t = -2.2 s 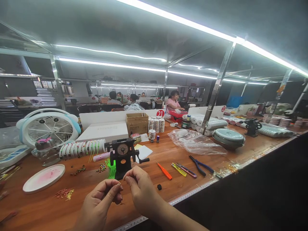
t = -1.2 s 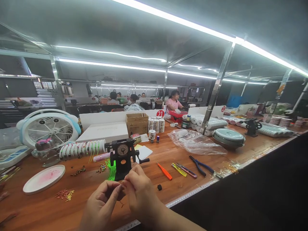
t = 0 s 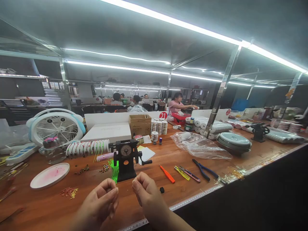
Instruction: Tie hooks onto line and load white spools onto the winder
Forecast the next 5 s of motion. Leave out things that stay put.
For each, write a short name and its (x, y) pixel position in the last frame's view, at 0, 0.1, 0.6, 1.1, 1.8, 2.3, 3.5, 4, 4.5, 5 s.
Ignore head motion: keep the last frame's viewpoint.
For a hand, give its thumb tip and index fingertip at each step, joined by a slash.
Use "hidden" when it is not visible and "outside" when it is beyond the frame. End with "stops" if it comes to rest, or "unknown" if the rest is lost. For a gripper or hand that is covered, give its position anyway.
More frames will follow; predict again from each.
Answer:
thin fishing line with small beads and fittings: (124, 188) (128, 189) (127, 192) (127, 194) (126, 196) (125, 203) (120, 200) stops
left hand: (121, 187)/(118, 193) (126, 191)/(126, 194) (124, 193)/(124, 197) (124, 194)/(122, 202) (126, 198)/(127, 197) (125, 200)/(127, 203) (121, 190)/(119, 192) (123, 190)/(121, 190) (123, 190)/(121, 190) (124, 191)/(123, 191)
right hand: (132, 180)/(137, 190) (130, 184)/(135, 193) (130, 187)/(130, 186) (132, 180)/(135, 187) (130, 194)/(127, 200) (127, 191)/(128, 197) (124, 192)/(124, 193) (122, 191)/(124, 196) (121, 191)/(117, 198) (125, 189)/(125, 196)

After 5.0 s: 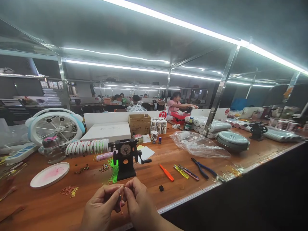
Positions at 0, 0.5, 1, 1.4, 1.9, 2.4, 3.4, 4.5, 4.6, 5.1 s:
thin fishing line with small beads and fittings: (121, 200) (120, 199) (116, 201) (107, 203) (121, 202) (119, 207) (120, 208) (127, 196) (136, 193) (141, 203)
pink and purple thread snips: (189, 172) (189, 172) (189, 172) (189, 172) (189, 172) (189, 172) (189, 172) (189, 172) (189, 171) (189, 165)
left hand: (124, 189)/(123, 189) (123, 188)/(122, 188) (121, 185)/(121, 189) (114, 189)/(113, 182) (118, 192)/(121, 190) (112, 185)/(113, 185) (116, 193)/(117, 196) (134, 190)/(131, 193) (136, 179)/(133, 180) (131, 178)/(124, 186)
right hand: (124, 187)/(125, 195) (125, 185)/(127, 193) (122, 192)/(126, 204) (129, 184)/(133, 192) (120, 186)/(125, 197) (118, 189)/(125, 199) (123, 195)/(125, 205) (156, 174)/(157, 183) (174, 165)/(172, 168) (192, 165)/(188, 165)

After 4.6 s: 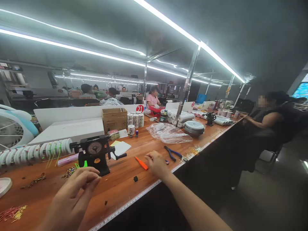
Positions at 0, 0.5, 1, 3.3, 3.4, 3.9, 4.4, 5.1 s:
thin fishing line with small beads and fittings: (105, 196) (111, 204) (85, 210) (98, 218) (98, 218) (91, 223) outside outside
pink and purple thread snips: (161, 161) (160, 155) (94, 222) (152, 165) stops
left hand: (101, 182)/(99, 183) (97, 181)/(88, 192) (79, 202)/(73, 212) unknown
right hand: (147, 157)/(145, 161) (163, 154)/(160, 155) (99, 201)/outside (138, 170)/(136, 166) (123, 189)/(117, 190) (101, 219)/(92, 223) outside outside

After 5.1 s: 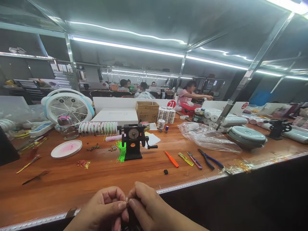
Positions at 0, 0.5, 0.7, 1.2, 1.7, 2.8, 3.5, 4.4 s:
thin fishing line with small beads and fittings: (127, 201) (128, 200) (127, 205) (131, 200) (132, 199) (133, 194) (129, 204) (133, 196)
left hand: (128, 199)/(125, 205) (130, 201)/(125, 209) (128, 204)/(123, 210) (134, 203)/(133, 215) (134, 210)/(132, 205) (131, 203)/(125, 212) (127, 206)/(119, 213) unknown
right hand: (132, 203)/(132, 208) (132, 200)/(133, 206) (133, 206)/(133, 213) (135, 176)/(135, 192) (135, 170)/(137, 182) (136, 185)/(133, 179) (132, 215)/(137, 205) (137, 181)/(143, 200)

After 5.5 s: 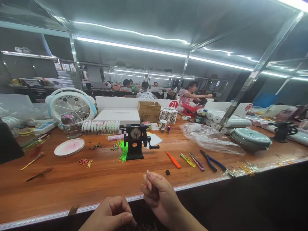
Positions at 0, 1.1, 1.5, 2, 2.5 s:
thin fishing line with small beads and fittings: (141, 196) (136, 201) (132, 203) (139, 196) (137, 200)
left hand: (136, 215)/(130, 222) (139, 213)/(133, 222) (140, 212)/(142, 217) (135, 208)/(129, 218) (131, 210)/(126, 219)
right hand: (148, 172)/(152, 188) (136, 188)/(146, 205) (131, 201)/(144, 214) (146, 178)/(156, 195) (144, 179)/(152, 197)

